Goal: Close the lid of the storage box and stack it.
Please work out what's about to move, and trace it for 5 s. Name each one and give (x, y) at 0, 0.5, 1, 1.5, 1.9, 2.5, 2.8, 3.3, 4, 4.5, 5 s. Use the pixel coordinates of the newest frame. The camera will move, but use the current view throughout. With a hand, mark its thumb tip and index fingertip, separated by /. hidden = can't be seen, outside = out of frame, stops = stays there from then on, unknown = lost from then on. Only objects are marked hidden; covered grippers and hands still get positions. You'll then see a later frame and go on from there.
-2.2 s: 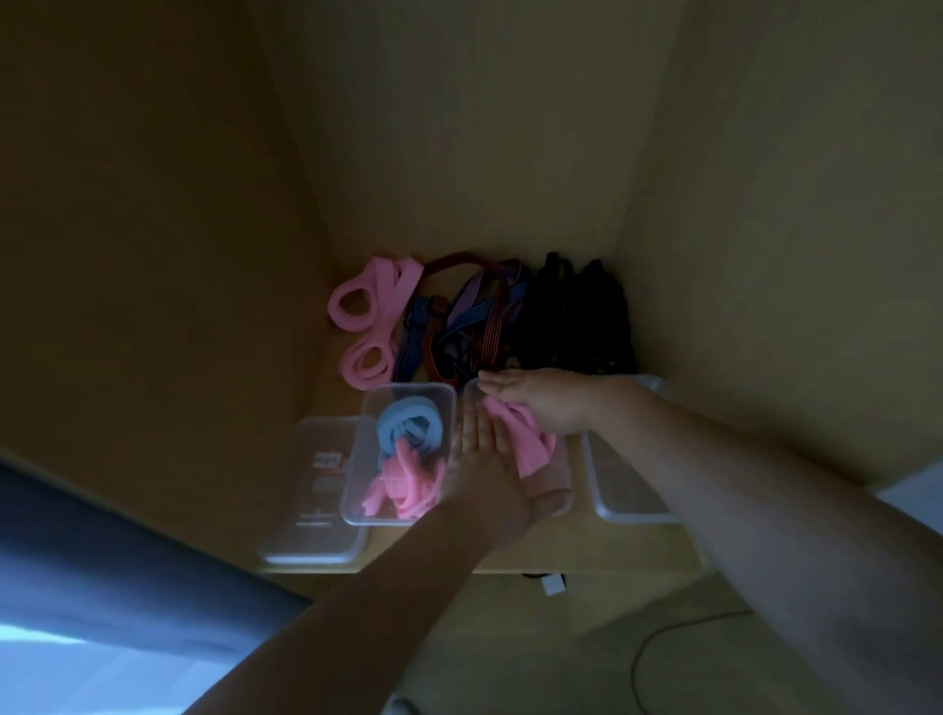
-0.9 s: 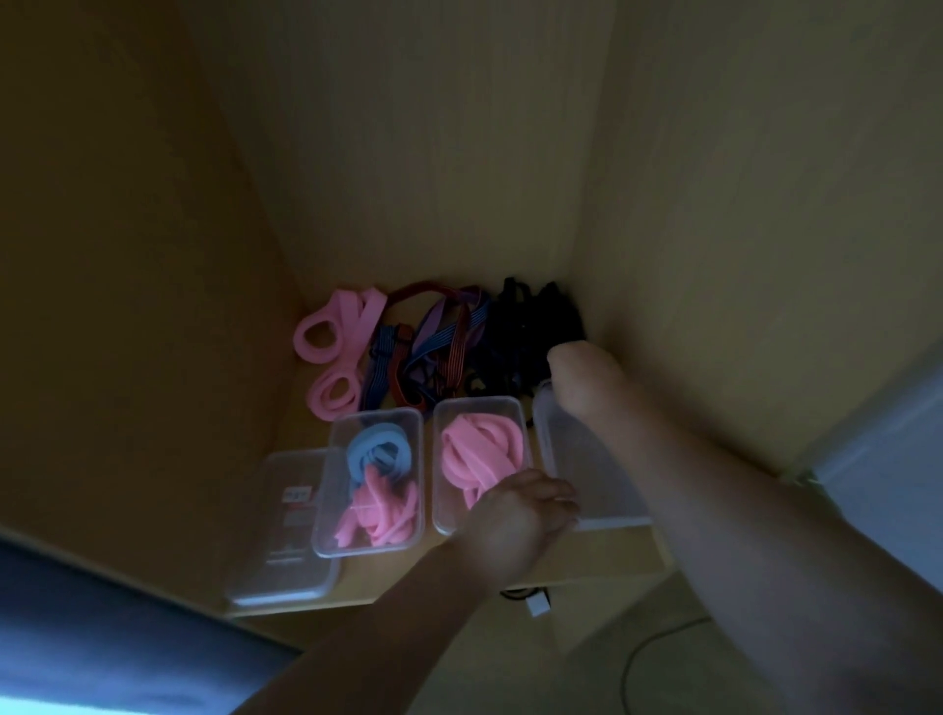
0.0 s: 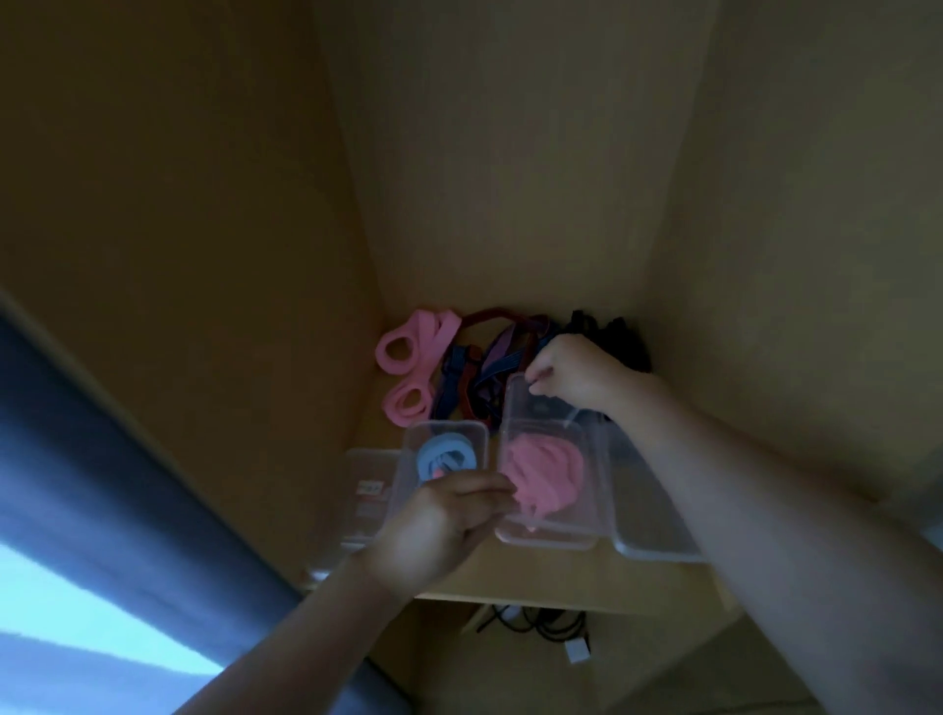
bunch of pink resistance bands: (417, 363) (417, 363) (417, 363) (413, 356) (413, 351) (407, 337) (411, 254) (425, 223) (459, 211) (436, 193) (453, 223)
clear plastic storage box: (554, 457) (529, 470) (520, 450) (520, 450) (520, 450) (520, 450) (520, 450) hidden hidden hidden hidden
left hand: (509, 509)/(516, 499) (440, 489)/(461, 482) (396, 439)/(413, 432) (376, 432)/(391, 433) (373, 429)/(384, 431) (406, 349)/(392, 331) (391, 210)/(386, 199) (388, 28)/(396, 9) (418, 44)/(411, 47) (408, 31)/(407, 47) (427, 62)/(436, 71)
right hand: (530, 385)/(526, 375) (491, 394)/(494, 391) (424, 378)/(445, 383) (407, 423)/(415, 421) (406, 409)/(396, 405) (421, 338)/(402, 326) (405, 200)/(398, 187) outside (433, 30)/(422, 0) (433, 110)/(427, 110) (460, 55)/(444, 13)

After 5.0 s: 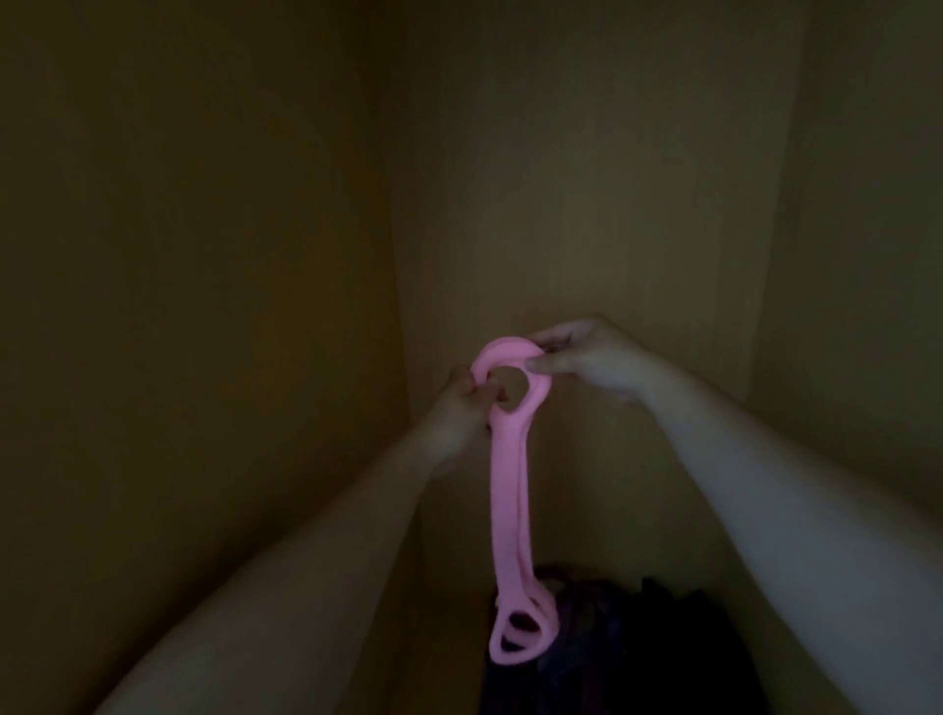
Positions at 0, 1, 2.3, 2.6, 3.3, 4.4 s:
bunch of pink resistance bands: (513, 494) (524, 491) (532, 485) (557, 490) (550, 511) (557, 500)
left hand: (501, 373)/(506, 373) (532, 389)/(530, 373) (520, 454)/(536, 413) (528, 420)/(539, 416) (512, 430)/(520, 396) (531, 468)/(525, 437)
right hand: (531, 370)/(517, 335) (541, 419)/(544, 364) (533, 394)/(516, 404) (527, 404)/(519, 393) (529, 385)/(491, 433) (542, 405)/(514, 453)

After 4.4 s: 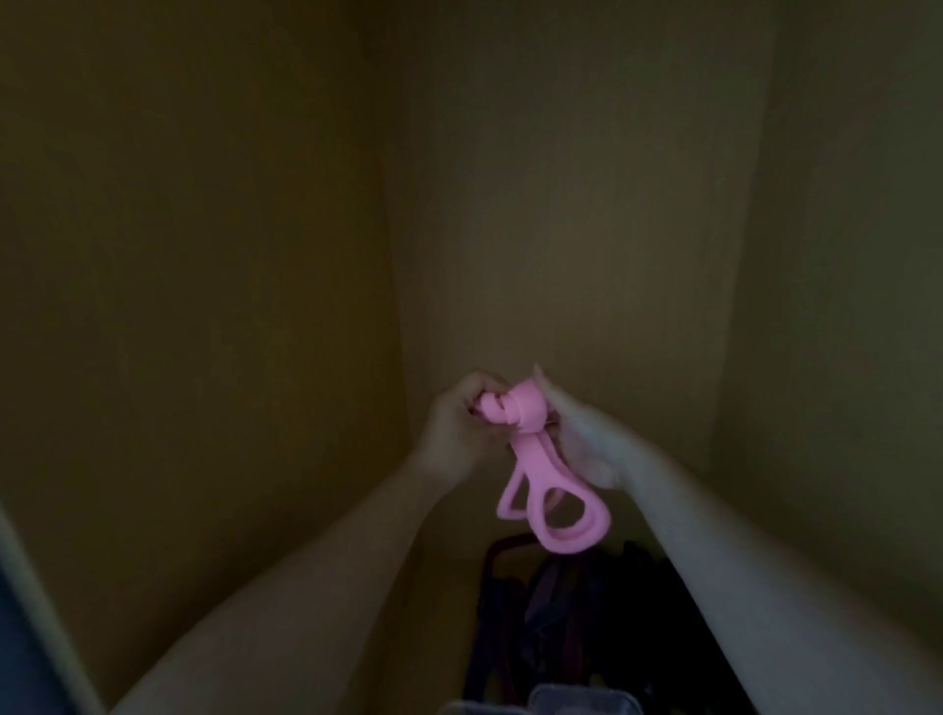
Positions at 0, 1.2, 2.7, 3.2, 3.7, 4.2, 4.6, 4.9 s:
bunch of pink resistance bands: (538, 460) (536, 469) outside outside outside outside stops
left hand: (515, 432)/(509, 403) (528, 480)/(529, 426) outside outside outside outside outside outside
right hand: (523, 372)/(500, 420) (529, 436)/(513, 432) outside outside outside outside outside outside

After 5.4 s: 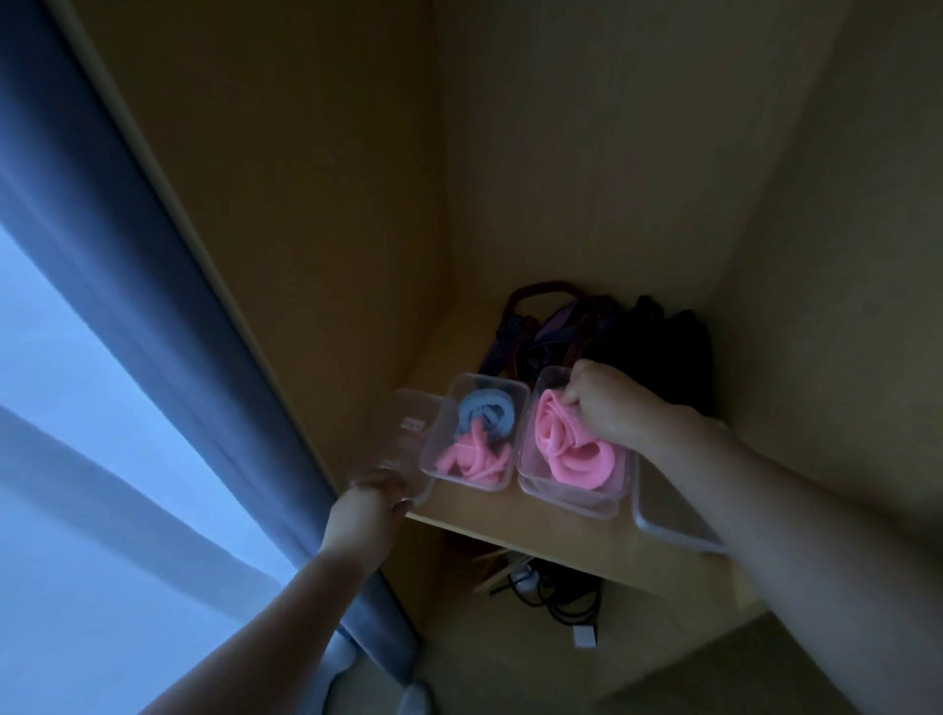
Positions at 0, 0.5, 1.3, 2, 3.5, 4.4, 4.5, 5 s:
clear plastic lid: (398, 445) (397, 450) (397, 431) (419, 378) (483, 420) (477, 431) stops
left hand: (404, 505)/(413, 492) (412, 499)/(418, 489) (383, 446)/(382, 448) (414, 410)/(417, 402) (482, 446)/(488, 444) (406, 468)/(410, 471) (406, 462)/(418, 461) (409, 511)/(421, 504)
right hand: (561, 424)/(567, 401) (562, 422)/(570, 397) (559, 425)/(568, 394) (561, 423)/(566, 401) (558, 407)/(555, 401) (564, 405)/(550, 399) (562, 405)/(550, 400) (558, 399)/(548, 398)

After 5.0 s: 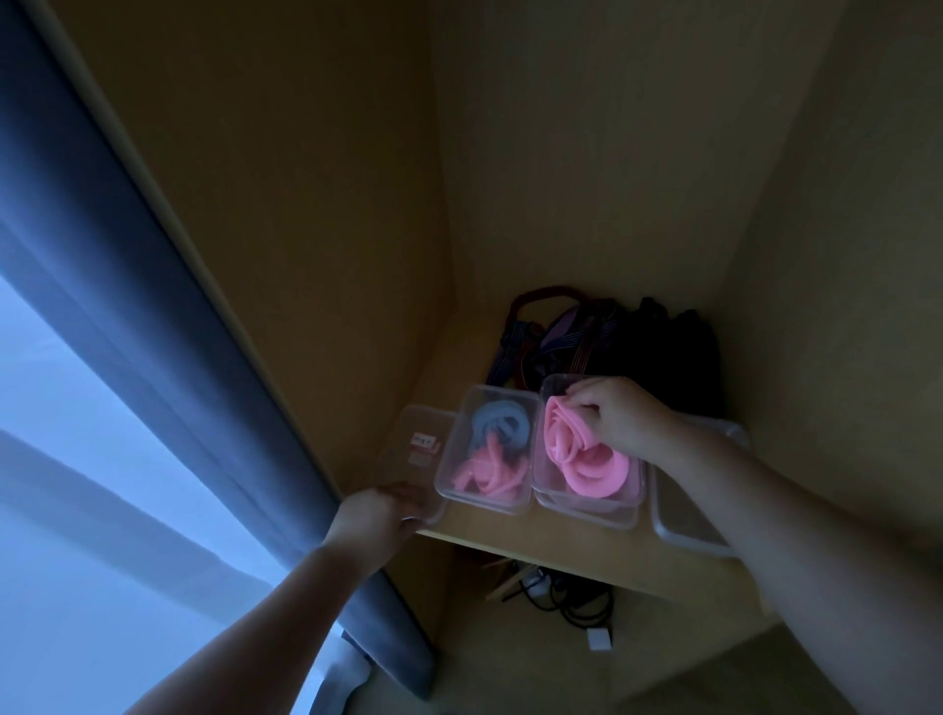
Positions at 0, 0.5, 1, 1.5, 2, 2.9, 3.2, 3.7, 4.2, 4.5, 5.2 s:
bunch of pink resistance bands: (584, 448) (585, 450) (587, 453) (587, 452) (590, 455) (612, 437) stops
clear plastic lid with label: (413, 464) (415, 463) (413, 463) (412, 467) (412, 430) (578, 408) (590, 418) (597, 436) stops
left hand: (424, 528)/(435, 520) (417, 516)/(418, 514) (414, 503)/(420, 503) (410, 504)/(415, 493) (401, 458)/(392, 454) (605, 462)/(605, 462) (597, 445)/(599, 433) (613, 447)/(601, 393) (617, 447)/(602, 392) (614, 449)/(602, 393) (589, 410)/(576, 371)
right hand: (569, 407)/(558, 407) (569, 407)/(559, 405) (570, 409)/(560, 407) (570, 408)/(564, 412) (572, 411)/(561, 408) (616, 381)/(634, 356) (638, 405)/(640, 381) (608, 410)/(631, 382) (615, 395)/(617, 369) (612, 392)/(615, 370) (618, 421)/(641, 392)

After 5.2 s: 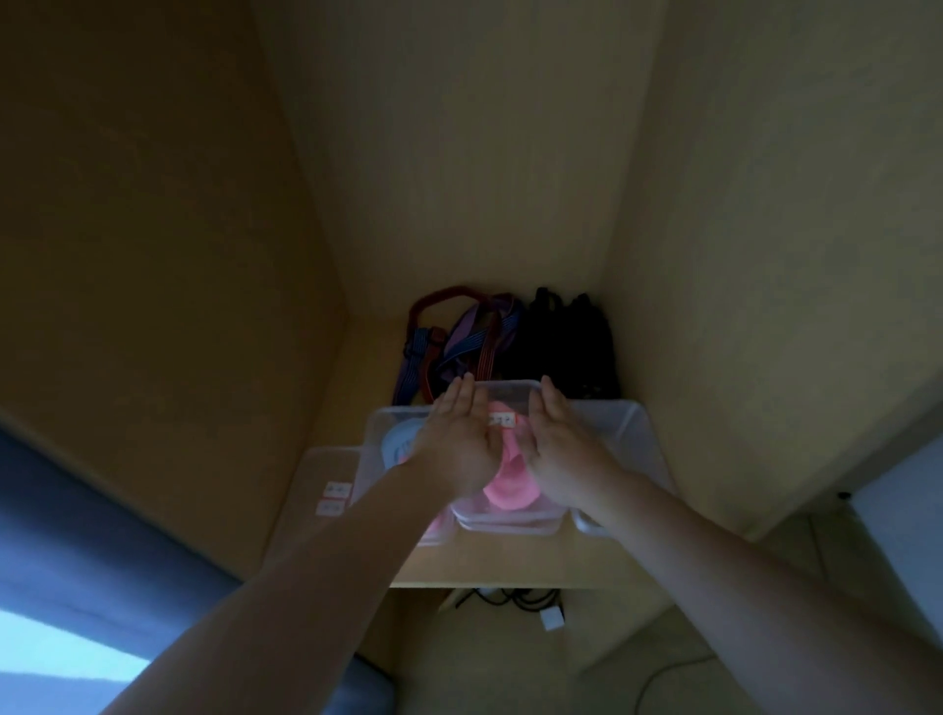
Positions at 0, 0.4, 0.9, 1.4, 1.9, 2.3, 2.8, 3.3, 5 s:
bunch of pink resistance bands: (510, 460) (510, 460) (504, 464) (509, 468) (462, 445) (471, 427) (471, 423) (465, 430) (472, 356)
clear plastic storage box: (510, 457) (510, 457) (508, 457) (521, 453) (509, 444) (517, 432) (511, 428) (505, 432) (516, 371)
clear plastic lid with label: (510, 447) (509, 448) (508, 448) (522, 446) (511, 437) (518, 426) (512, 422) (506, 426) (517, 366)
left hand: (496, 418)/(478, 379) (494, 416)/(480, 378) (432, 432)/(453, 436) (383, 447)/(378, 442) (393, 479)/(367, 473) (369, 457)/(364, 473) (355, 447)/(355, 462) (369, 442)/(359, 467) unknown
right hand: (526, 424)/(544, 389) (528, 435)/(538, 401) (521, 418)/(532, 384) (550, 414)/(546, 378) (547, 414)/(536, 392) (550, 401)/(536, 377) (545, 395)/(533, 373) (540, 401)/(536, 373) (539, 346)/(531, 323)

